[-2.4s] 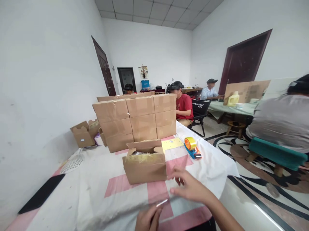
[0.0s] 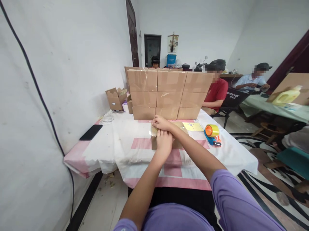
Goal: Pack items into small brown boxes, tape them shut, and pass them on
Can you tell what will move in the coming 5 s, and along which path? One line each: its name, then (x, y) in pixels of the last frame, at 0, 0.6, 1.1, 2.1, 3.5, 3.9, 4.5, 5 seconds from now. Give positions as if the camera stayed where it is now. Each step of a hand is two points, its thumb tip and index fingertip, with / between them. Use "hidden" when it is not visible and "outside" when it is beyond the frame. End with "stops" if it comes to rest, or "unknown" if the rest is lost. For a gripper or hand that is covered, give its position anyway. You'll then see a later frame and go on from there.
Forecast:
small brown cardboard box: (166, 137) (166, 137) (169, 134) (164, 137) (174, 136) (246, 107) (207, 112) (207, 112)
small white and blue piece: hidden hidden hidden hidden hidden (161, 139) (161, 138) (170, 125)
left hand: (172, 138)/(169, 129) (172, 136)/(170, 129) (168, 136)/(170, 133) (153, 138)/(149, 135) (151, 134)/(149, 132) (156, 135)/(154, 134) (162, 138)/(163, 139) (170, 125)/(172, 126)
right hand: (152, 123)/(155, 126) (152, 123)/(155, 125) (152, 123)/(155, 124) (149, 127)/(149, 118) (187, 150)/(198, 131) (243, 120)/(282, 116) (207, 115)/(216, 109) (189, 144)/(189, 140)

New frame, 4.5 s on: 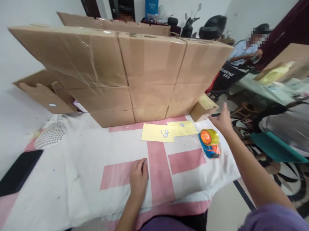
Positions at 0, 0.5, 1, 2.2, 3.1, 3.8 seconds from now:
small white and blue piece: (145, 162) (156, 139) (153, 158) (161, 138) hidden hidden
left hand: (145, 163)/(147, 160) (157, 141)/(160, 139) (151, 158)/(152, 158) (160, 139)/(160, 141) (185, 126)/(186, 126) (186, 124)/(187, 126)
right hand: (207, 118)/(219, 108) (183, 163)/(182, 156) (184, 163)/(183, 157) (189, 162)/(187, 161) (190, 161)/(188, 161) (191, 161)/(189, 163)

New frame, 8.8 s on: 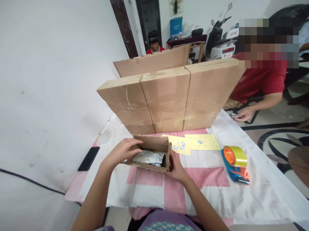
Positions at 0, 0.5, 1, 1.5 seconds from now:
left hand: (141, 150)/(142, 143) (127, 168)/(130, 151) (140, 155)/(142, 149) (149, 169)/(148, 154)
right hand: (163, 172)/(169, 148) (164, 157)/(164, 146) (165, 159)/(162, 155) (167, 156)/(162, 154)

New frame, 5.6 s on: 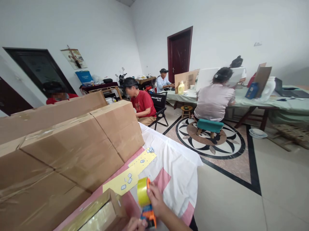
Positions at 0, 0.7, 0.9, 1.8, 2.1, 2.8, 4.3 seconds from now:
orange and blue tape dispenser with yellow roll: (146, 201) (158, 168) (158, 165) (163, 177) (155, 195) (153, 172) (161, 161)
right hand: (149, 188)/(143, 190) (165, 159)/(162, 166) (165, 154)/(162, 160) (174, 166)/(169, 173) (164, 181)/(157, 181) (153, 166)/(150, 163) (166, 150)/(160, 152)

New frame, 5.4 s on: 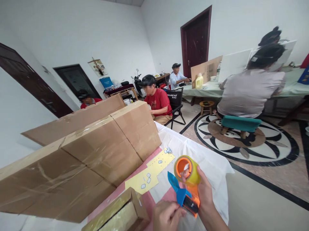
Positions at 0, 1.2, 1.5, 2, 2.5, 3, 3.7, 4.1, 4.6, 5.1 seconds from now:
orange and blue tape dispenser with yellow roll: (185, 184) (190, 169) (190, 169) (189, 173) (190, 172) stops
strip of clear tape: hidden (142, 198) outside outside outside outside (113, 199) (130, 204) (113, 229) (117, 213)
left hand: (177, 203)/(179, 212) (147, 202)/(126, 188) outside/(112, 223) outside/(106, 230) outside outside (114, 199)/(115, 198) (119, 221)/(120, 216) outside outside
right hand: (197, 165)/(189, 174) (192, 168)/(196, 163) (190, 168)/(192, 165) (193, 165)/(194, 163) (196, 165)/(197, 161) (200, 164)/(204, 161) (199, 164)/(204, 162) (148, 195)/(147, 189) (106, 214)/(111, 216) (116, 193)/(118, 194)

